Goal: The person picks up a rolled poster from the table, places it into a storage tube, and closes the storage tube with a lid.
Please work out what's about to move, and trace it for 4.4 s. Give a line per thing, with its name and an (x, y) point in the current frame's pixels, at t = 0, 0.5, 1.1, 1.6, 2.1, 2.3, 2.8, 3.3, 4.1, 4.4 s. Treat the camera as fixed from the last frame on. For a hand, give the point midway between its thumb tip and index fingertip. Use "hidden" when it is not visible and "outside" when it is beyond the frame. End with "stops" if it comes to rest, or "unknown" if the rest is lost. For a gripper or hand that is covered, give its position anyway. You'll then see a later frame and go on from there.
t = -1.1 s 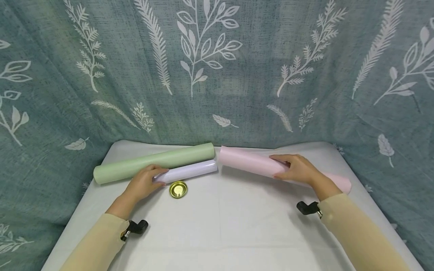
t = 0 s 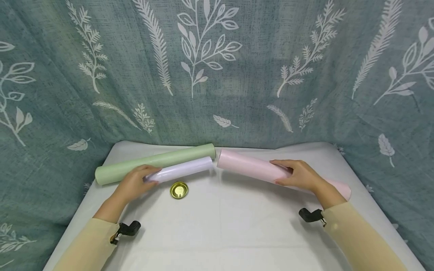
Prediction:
rolled white poster: (179, 171) (181, 168) (183, 171) (186, 172) (189, 173) (191, 173) (193, 176) stops
pink storage tube: (282, 175) (280, 175) (278, 177) (275, 178) (276, 179) (276, 179) (273, 180) (272, 181) (269, 180) (267, 181)
left hand: (167, 174) (167, 172) (170, 175) (174, 174) (177, 174) (178, 173) (182, 175) (187, 177) (194, 176) (196, 176)
right hand: (275, 170) (274, 171) (272, 173) (270, 176) (269, 177) (269, 177) (267, 178) (264, 179) (262, 178) (261, 178)

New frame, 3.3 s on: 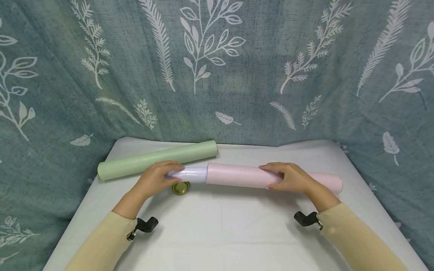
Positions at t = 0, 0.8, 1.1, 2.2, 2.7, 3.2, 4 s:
left hand: (189, 173) (196, 173) (198, 173) (183, 166) (179, 167) (181, 169) (191, 170)

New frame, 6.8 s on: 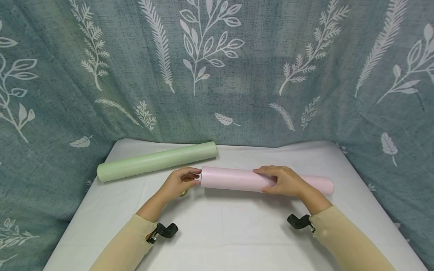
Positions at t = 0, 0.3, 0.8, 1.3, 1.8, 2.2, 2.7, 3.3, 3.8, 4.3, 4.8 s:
gold metal lid: (183, 193) (183, 193) (183, 193) (180, 187) (180, 187) (180, 187) (179, 186) (182, 181) (186, 180) (191, 176) (195, 174)
left hand: (206, 176) (202, 177) (194, 179) (191, 182) (191, 184) (192, 185) (191, 184) (193, 179) (195, 177) (199, 174) (202, 173)

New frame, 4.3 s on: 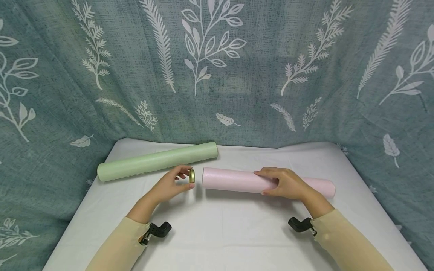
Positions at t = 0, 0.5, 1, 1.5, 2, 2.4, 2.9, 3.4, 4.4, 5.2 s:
gold metal lid: (192, 176) (196, 174) (198, 175) (199, 176) (198, 178) stops
left hand: (200, 174) (203, 173) (205, 174) (206, 175) (205, 176) (204, 176) (205, 175) (206, 175) (207, 176) (207, 179)

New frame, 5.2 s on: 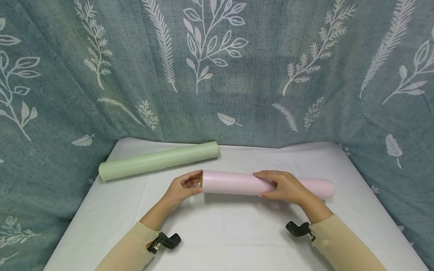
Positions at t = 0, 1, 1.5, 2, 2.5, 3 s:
pink storage tube: (268, 184) (279, 177) (284, 173) (287, 166) (287, 161) (283, 159)
gold metal lid: (201, 180) (212, 168) (219, 162) (224, 156) stops
left hand: (208, 179) (195, 177) (184, 173) (173, 173) (168, 174) (162, 174)
right hand: (261, 184) (271, 176) (275, 171) (277, 164) (276, 158) (272, 157)

